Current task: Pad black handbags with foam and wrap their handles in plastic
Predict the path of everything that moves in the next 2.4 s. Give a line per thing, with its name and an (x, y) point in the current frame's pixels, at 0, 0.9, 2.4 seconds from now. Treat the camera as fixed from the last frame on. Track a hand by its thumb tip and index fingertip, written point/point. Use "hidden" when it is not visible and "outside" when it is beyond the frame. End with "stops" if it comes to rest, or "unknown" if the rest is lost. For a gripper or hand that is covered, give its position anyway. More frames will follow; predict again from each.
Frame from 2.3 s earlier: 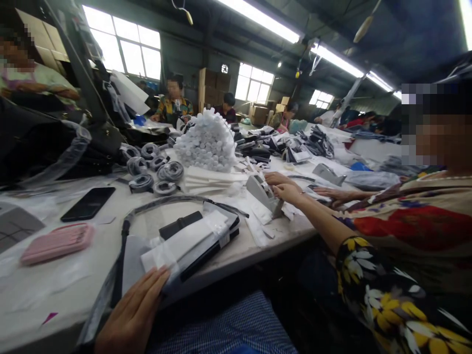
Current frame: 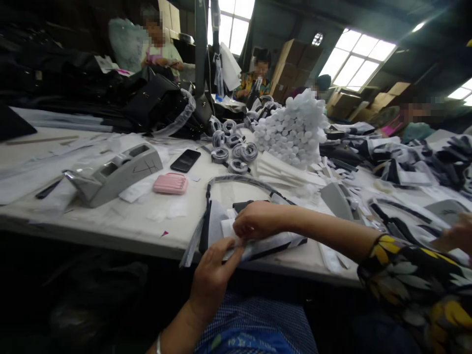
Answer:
left hand: (232, 257)/(243, 248) (234, 258)/(245, 250) (225, 166)/(224, 176)
right hand: (246, 238)/(243, 239) (226, 212)/(224, 206) (287, 215)/(288, 204)

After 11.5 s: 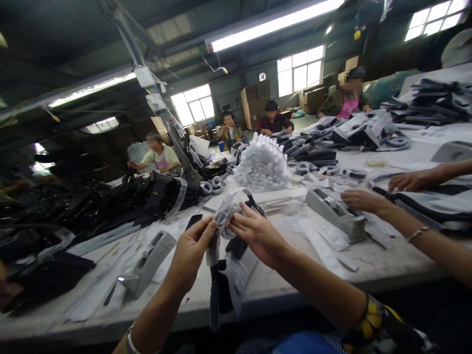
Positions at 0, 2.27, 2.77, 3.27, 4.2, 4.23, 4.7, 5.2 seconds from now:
black handbag with foam padding and plastic-wrapped handle: (233, 270) hidden hidden (232, 232) (236, 259) (235, 260) (237, 258) (234, 266)
coiled strap in plastic: (232, 218) hidden hidden (228, 217) (231, 209) (230, 209) (238, 203) (233, 206)
white and brown paper strip: hidden hidden hidden (294, 163) (213, 203) (213, 203) (215, 199) (212, 211)

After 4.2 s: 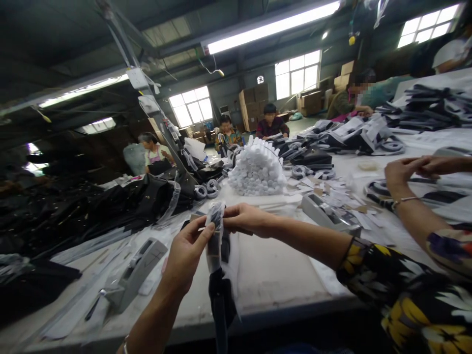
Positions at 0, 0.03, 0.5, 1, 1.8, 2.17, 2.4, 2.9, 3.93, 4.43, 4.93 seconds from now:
black handbag with foam padding and plastic-wrapped handle: (223, 277) (222, 278) (222, 278) (220, 285) (226, 277) (226, 279) (228, 286) (240, 277) hidden hidden (238, 268)
coiled strap in plastic: (219, 220) (218, 220) (226, 215) (222, 217) (227, 217) (229, 220) (230, 224) (227, 221) hidden hidden (222, 229)
white and brown paper strip: (201, 213) (200, 214) (202, 210) (199, 222) (217, 231) (212, 234) (215, 240) (219, 235) hidden hidden (215, 237)
piece of clear tape: hidden hidden hidden hidden hidden hidden hidden hidden hidden (358, 235) (335, 248)
left hand: (215, 225)/(215, 216) (214, 225)/(214, 216) (217, 223)/(220, 212) (215, 228)/(183, 210) (223, 233)/(204, 214) (215, 237)/(217, 230) (215, 244)/(215, 231) (228, 253)/(214, 226) unknown
right hand: (218, 229)/(214, 228) (219, 231)/(213, 227) (218, 218)/(214, 224) unknown

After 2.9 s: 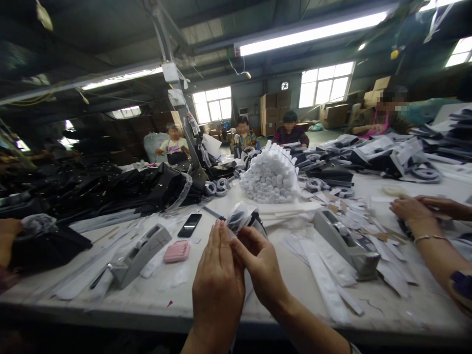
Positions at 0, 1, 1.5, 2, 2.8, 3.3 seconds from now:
black handbag with foam padding and plastic-wrapped handle: (246, 280) hidden hidden (245, 269) (228, 296) (230, 293)
coiled strap in plastic: (239, 222) hidden hidden (233, 228) (243, 232) (241, 232)
piece of clear tape: hidden hidden (375, 263) (347, 272) (241, 245) (235, 243)
right hand: (232, 241)/(233, 232) (357, 236)/(358, 245) (383, 259)/(378, 264) (354, 268)/(350, 268) (239, 245)/(249, 257) (240, 245)/(238, 255)

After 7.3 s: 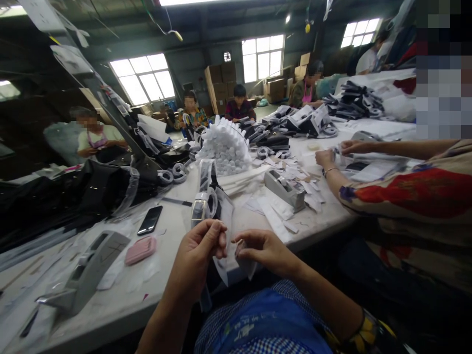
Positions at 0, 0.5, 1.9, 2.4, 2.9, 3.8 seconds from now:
white hang tag with string: (246, 261) (229, 263) (224, 252) (211, 251) (187, 244) (192, 263)
left hand: (221, 223)/(226, 232) (222, 228)/(226, 239) (176, 248)/(180, 254) (185, 246)/(188, 238) (181, 251)/(182, 241) (182, 277)/(167, 264)
right hand: (238, 257)/(231, 242) (236, 267)/(224, 249) (215, 247)/(211, 236) (211, 254)/(200, 241) (193, 247)/(181, 242) (198, 234)/(205, 232)

